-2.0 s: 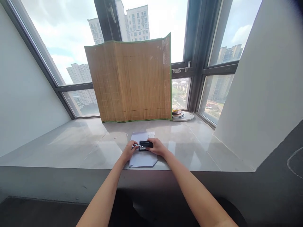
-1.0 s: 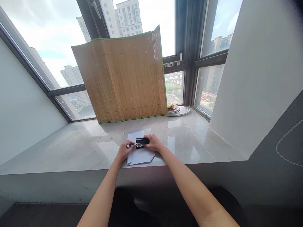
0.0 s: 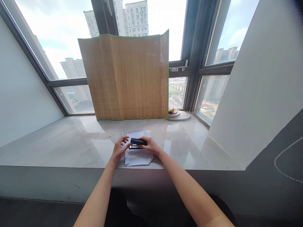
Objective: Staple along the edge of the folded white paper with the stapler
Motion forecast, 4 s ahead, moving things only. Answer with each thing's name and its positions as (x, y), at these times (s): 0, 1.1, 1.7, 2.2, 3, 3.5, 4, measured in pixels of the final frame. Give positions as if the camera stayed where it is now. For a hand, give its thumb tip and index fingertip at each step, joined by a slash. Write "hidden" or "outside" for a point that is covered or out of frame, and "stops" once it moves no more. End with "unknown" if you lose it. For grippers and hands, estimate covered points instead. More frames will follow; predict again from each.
black stapler with orange button: (138, 143) (129, 148) (131, 147) (160, 143) stops
folded white paper: (139, 150) (132, 154) (132, 152) (162, 148) (159, 147) stops
left hand: (130, 142)/(129, 138) (133, 130)/(133, 130) (118, 141)/(122, 139) (142, 143)/(146, 140) (144, 148)/(148, 142) (144, 145)/(148, 141) (138, 138)/(140, 135)
right hand: (139, 147)/(137, 142) (131, 152)/(128, 147) (133, 152)/(130, 147) (161, 147)/(159, 140) (166, 140)/(165, 141) (168, 141)/(174, 144) (162, 144)/(161, 140)

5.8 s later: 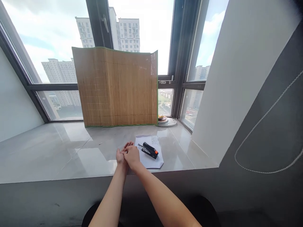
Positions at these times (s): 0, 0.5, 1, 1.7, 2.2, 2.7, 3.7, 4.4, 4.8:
black stapler with orange button: (150, 150) (150, 150) (150, 150) (150, 150) (150, 150) (150, 143) stops
small strip of staples: (129, 150) (136, 143) (152, 138) (165, 133) stops
small strip of staples: (100, 144) (100, 144) (100, 144) (117, 140) (128, 137) (135, 133) (144, 143) (144, 144) hidden
left hand: (120, 148)/(127, 142) (121, 148)/(127, 146) (127, 145)/(129, 148) (126, 138)/(126, 136) (130, 139)/(129, 138) (136, 132)/(136, 134) (144, 142)/(144, 140) (144, 142)/(146, 142) (144, 147)/(146, 140)
right hand: (123, 154)/(123, 153) (139, 144)/(137, 144) (167, 134)/(165, 135) (168, 143)/(166, 144) (154, 147)/(153, 142) (150, 144)/(144, 139) stops

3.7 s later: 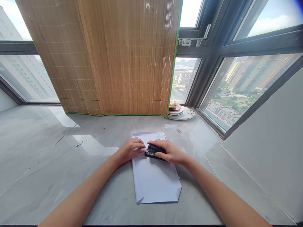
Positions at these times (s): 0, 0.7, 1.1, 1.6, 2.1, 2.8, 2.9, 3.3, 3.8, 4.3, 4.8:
black stapler with orange button: (157, 152) (158, 151) (156, 156) (151, 155) (171, 162) (173, 162) (173, 162) (173, 162) (173, 162) (173, 162) (155, 155)
folded white paper: (154, 168) (154, 168) (154, 168) (154, 168) (176, 175) (175, 171) (159, 169) (119, 169) (141, 170) (157, 169) (157, 167)
left hand: (146, 152)/(146, 149) (144, 150)/(148, 149) (146, 161)/(148, 147) (146, 164)/(149, 147) (134, 137)/(128, 145) (108, 128)/(107, 139) (101, 128)/(103, 140) (82, 129)/(90, 141) (92, 129)/(96, 140) (137, 145)/(140, 144) (135, 144)/(137, 144)
right hand: (155, 154)/(147, 145) (157, 153)/(149, 144) (157, 159)/(148, 150) (148, 160)/(142, 156) (169, 164)/(161, 155) (160, 137)/(164, 129) (150, 136)/(154, 128) (118, 136)/(122, 126) (133, 145)/(127, 140) (152, 135)/(151, 138) (154, 163)/(152, 157)

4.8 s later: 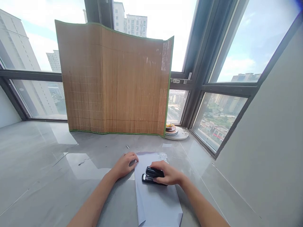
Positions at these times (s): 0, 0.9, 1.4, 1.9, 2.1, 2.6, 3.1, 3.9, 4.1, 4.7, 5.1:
black stapler with orange button: (154, 176) (178, 165) (167, 166) (165, 165) (166, 165) (164, 164) (155, 166) (152, 172) (152, 172) (152, 172) (149, 164)
folded white paper: (157, 189) (154, 184) (146, 179) (146, 185) (145, 184) (147, 185) (150, 183) (154, 183) stops
left hand: (136, 162)/(139, 163) (134, 162)/(138, 159) (150, 176)/(157, 170) (150, 184)/(161, 172) (152, 185)/(162, 174) (155, 185)/(161, 173) (139, 163)/(144, 162) (137, 157)/(141, 155) (136, 155)/(139, 154) (135, 153)/(137, 153) (126, 147)/(134, 147)
right hand: (155, 182)/(153, 176) (180, 169)/(178, 167) (166, 170)/(162, 167) (161, 165)/(160, 163) (159, 158)/(164, 165) (159, 156)/(166, 166) (152, 154)/(160, 166) (162, 169)/(155, 166) (162, 171)/(157, 167) (154, 176)/(149, 167) (152, 166)/(145, 161)

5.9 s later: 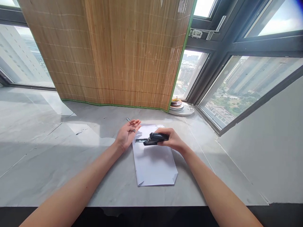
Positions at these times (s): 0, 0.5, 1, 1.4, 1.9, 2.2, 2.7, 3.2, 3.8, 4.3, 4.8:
black stapler with orange button: (156, 139) (151, 147) (158, 148) (158, 148) (158, 148) (158, 148) (157, 143) (160, 137) (162, 136) (161, 137) (166, 136)
small strip of staples: (128, 119) (128, 119) (128, 119) (128, 119) (126, 125) (128, 124) (130, 122) (137, 127) (145, 134) (145, 136) (149, 135)
small strip of staples: (132, 131) (136, 131) (141, 130) (182, 124) (175, 121) stops
left hand: (135, 129)/(134, 122) (143, 127)/(144, 122) (139, 122)/(145, 121) (134, 128)/(133, 122) (123, 126)/(128, 124) (123, 127)/(127, 122) (131, 123)/(133, 122) (142, 130)/(148, 129) (144, 135)/(145, 136) (145, 136)/(146, 137) (146, 136)/(148, 136)
right hand: (156, 144)/(152, 137) (144, 147)/(139, 139) (147, 138)/(141, 134) (182, 126)/(179, 123) (178, 127)/(173, 122) (165, 126)/(162, 127) (154, 145)/(151, 141) (156, 140)/(153, 136) (156, 138)/(154, 133) (156, 138)/(154, 134) (161, 137)/(159, 131)

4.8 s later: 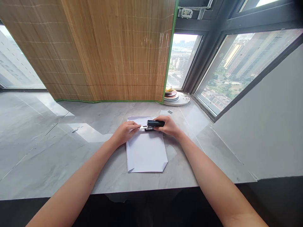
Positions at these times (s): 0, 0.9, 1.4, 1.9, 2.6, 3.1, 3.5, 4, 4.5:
black stapler with orange button: (155, 125) (149, 129) (168, 118) (159, 124) (150, 125) (149, 127) (148, 128) (153, 126) (160, 114)
folded white paper: (146, 144) (146, 144) (141, 143) (137, 142) (137, 144) stops
left hand: (139, 128)/(142, 128) (142, 130)/(141, 125) (122, 122)/(125, 116) (142, 133)/(143, 126) (149, 147)/(155, 135) (149, 146)/(154, 135) (149, 146)/(154, 136) (148, 146)/(154, 135) (146, 135)/(149, 125)
right hand: (155, 128)/(153, 123) (149, 133)/(147, 127) (170, 119)/(166, 114) (161, 127)/(156, 122) (153, 123)/(150, 122) (152, 125)/(148, 126) (151, 126)/(148, 127) (156, 128)/(150, 123) (164, 115)/(165, 113)

